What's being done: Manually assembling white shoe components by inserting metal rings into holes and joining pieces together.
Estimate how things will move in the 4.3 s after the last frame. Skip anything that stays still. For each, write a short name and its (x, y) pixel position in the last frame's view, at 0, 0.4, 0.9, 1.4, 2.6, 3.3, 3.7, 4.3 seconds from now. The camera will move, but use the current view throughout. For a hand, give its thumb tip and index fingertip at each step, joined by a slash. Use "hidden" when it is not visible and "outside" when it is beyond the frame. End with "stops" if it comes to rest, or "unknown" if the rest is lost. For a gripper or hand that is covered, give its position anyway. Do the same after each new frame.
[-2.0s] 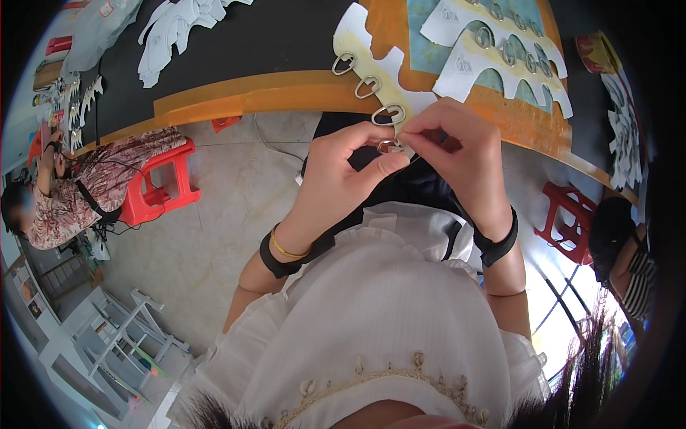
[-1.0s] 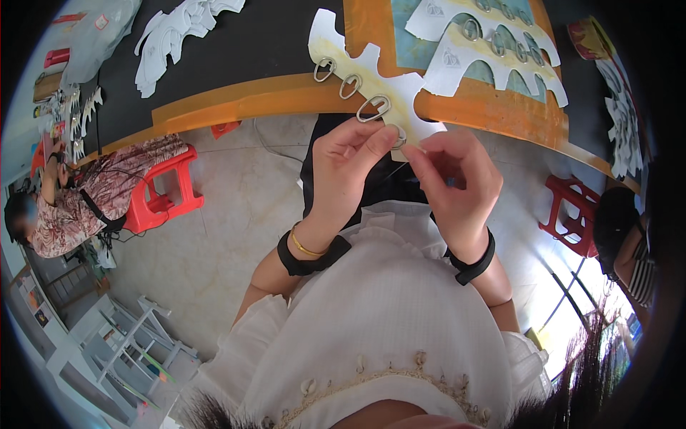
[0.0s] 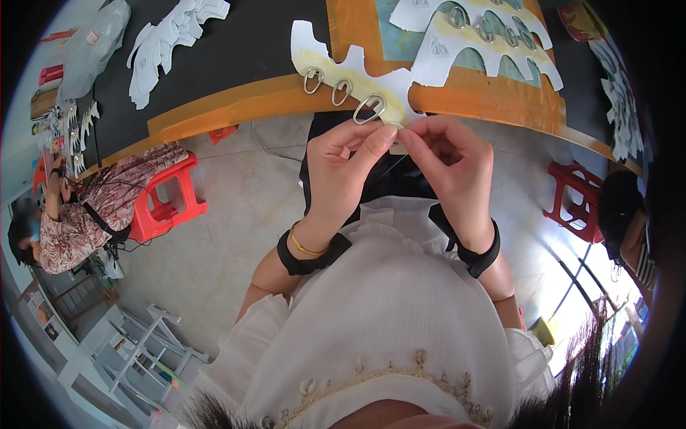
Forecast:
white scalloped shoe piece with metal rings: (379, 91) (379, 95) (382, 101) (386, 101) (353, 49) (376, 48) (378, 48) (371, 46)
left hand: (388, 136)/(392, 126) (386, 139)/(386, 129) (389, 142)/(389, 130) (387, 145)/(390, 134) (367, 64)/(371, 57) (395, 79)/(396, 75) (402, 86)/(391, 84) (401, 82)/(384, 74)
right hand: (402, 140)/(413, 133) (407, 142)/(416, 133) (409, 147)/(419, 138) (405, 144)/(424, 113) (477, 91)/(478, 88) (415, 99)/(425, 92) (412, 98)/(419, 93) (431, 108)/(429, 110)

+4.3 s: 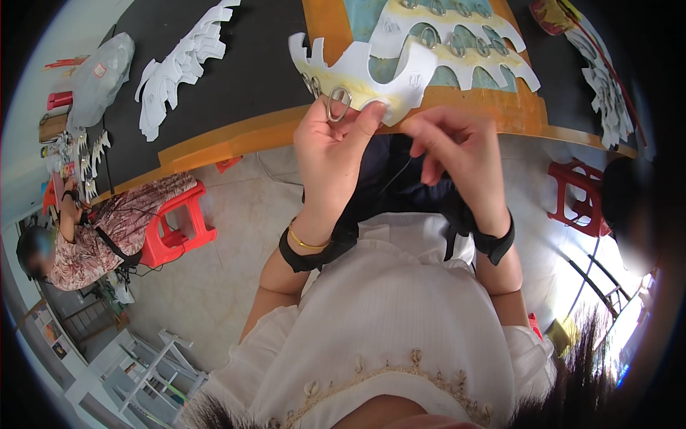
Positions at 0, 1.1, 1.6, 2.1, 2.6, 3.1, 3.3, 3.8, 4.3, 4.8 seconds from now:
white scalloped shoe piece with metal rings: (349, 78) (359, 81) (358, 80) (363, 71) (369, 70) (375, 64) (374, 65) (373, 78) (356, 89) (360, 73)
left hand: (378, 108)/(364, 102) (390, 115)/(375, 112) (387, 112)/(368, 117) (387, 103)/(370, 110) (402, 105)/(385, 108) (404, 98)/(387, 104) (400, 99)/(385, 101) (388, 106)/(386, 102) (379, 106)/(395, 103) (364, 94)/(386, 94)
right hand: (407, 128)/(408, 130) (393, 131)/(401, 138) (391, 127)/(401, 128) (400, 125)/(403, 137) (420, 125)/(424, 140) (419, 126)/(426, 145) (416, 125)/(426, 144) (412, 120)/(405, 115) (404, 124)/(402, 118) (395, 145)/(395, 129)

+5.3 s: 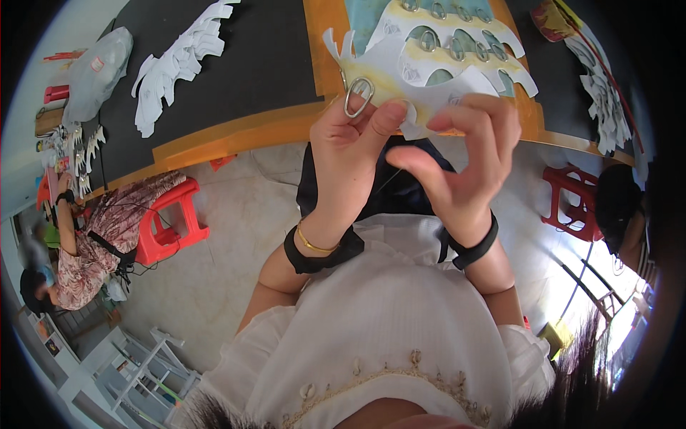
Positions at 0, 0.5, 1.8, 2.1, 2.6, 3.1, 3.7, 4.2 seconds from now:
white scalloped shoe piece with metal rings: (379, 77) (384, 76) (383, 87) (386, 88) (395, 90) (394, 95) (401, 98) (403, 95)
left hand: (396, 109)/(392, 96) (383, 107)/(403, 110) (391, 104)/(402, 94) (395, 104)/(406, 92) (394, 153)/(396, 168) (388, 117)/(392, 108) (392, 131)/(391, 120) (389, 129)/(391, 119)
right hand: (388, 159)/(443, 126) (396, 115)/(421, 118) (410, 118)/(475, 67) (418, 112)/(465, 61) (434, 107)/(473, 64) (405, 135)/(405, 94) (416, 131)/(449, 70) (414, 131)/(446, 71)

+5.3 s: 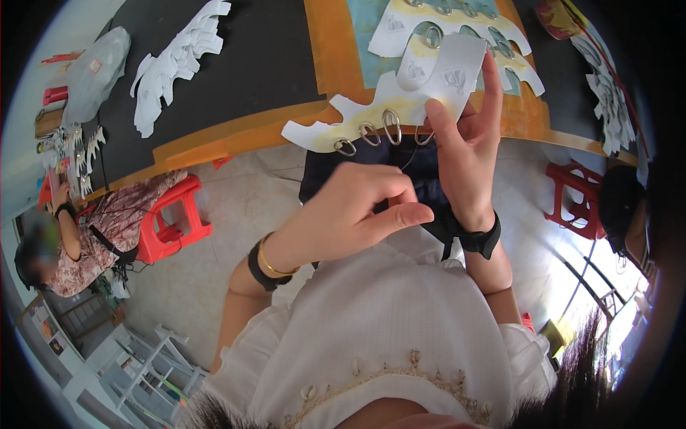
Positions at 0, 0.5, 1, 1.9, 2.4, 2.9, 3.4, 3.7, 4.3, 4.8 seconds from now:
white scalloped shoe piece with metal rings: (399, 103) (355, 99) (354, 108) (362, 134) (360, 140) (361, 146) (364, 137) (366, 131) (367, 119) (324, 87)
left hand: (420, 208)/(407, 199) (337, 108)/(355, 119) (368, 135)/(363, 137) (380, 161)/(383, 169) (320, 152)/(353, 153) (358, 163)/(372, 148) (346, 154)/(362, 148) (351, 150)/(369, 149) (341, 138)/(360, 133) (303, 80)/(289, 70)
right hand: (430, 105)/(474, 54) (399, 131)/(413, 85) (391, 154)/(385, 136) (404, 201)/(390, 178) (388, 153)/(399, 137) (384, 155)/(394, 131) (390, 140)/(401, 115) (411, 131)/(412, 119) (421, 126)/(413, 144) (439, 113)/(428, 170)

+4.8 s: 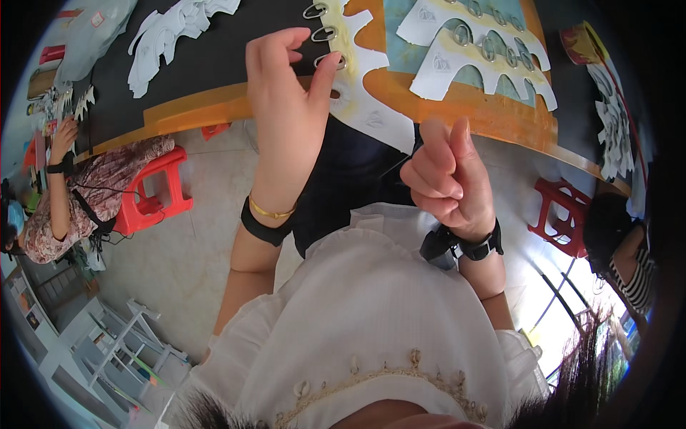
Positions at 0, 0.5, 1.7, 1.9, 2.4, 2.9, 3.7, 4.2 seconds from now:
left hand: (329, 51)/(316, 38) (415, 131)/(417, 119) (393, 133)/(394, 119) (403, 140)/(407, 127) (388, 130)/(389, 123) (257, 130)/(258, 129) (253, 146)/(260, 141) (264, 180)/(250, 149)
right hand: (468, 109)/(448, 164) (434, 110)/(453, 189) (425, 118)/(439, 199) (422, 125)/(438, 210) (411, 127)/(430, 209) (396, 134)/(405, 207) (292, 152)/(300, 176) (279, 183)/(271, 172)

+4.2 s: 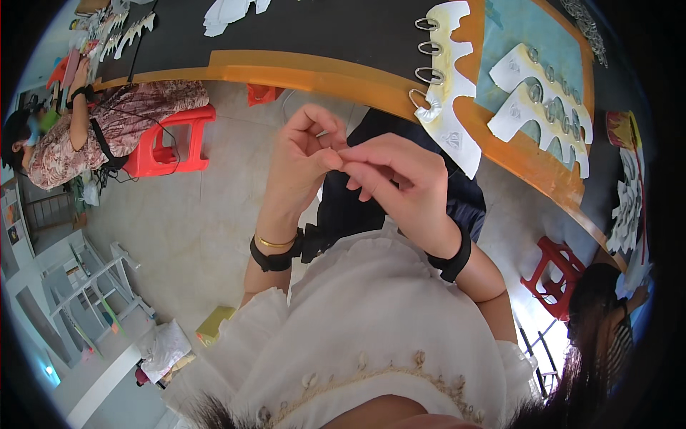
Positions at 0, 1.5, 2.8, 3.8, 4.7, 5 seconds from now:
white scalloped shoe piece with metal rings: (450, 79) (450, 79) (451, 152) (454, 150) (458, 132) (461, 133)
left hand: (341, 161)/(327, 127) (342, 126)/(352, 126) (429, 169)/(449, 156) (426, 157)/(442, 157) (442, 156)/(442, 143) (430, 142)/(440, 141)
right hand: (350, 169)/(347, 156) (433, 171)/(428, 141) (465, 167)/(484, 128) (468, 167)/(490, 130) (453, 156)/(461, 153) (458, 159)/(466, 156)

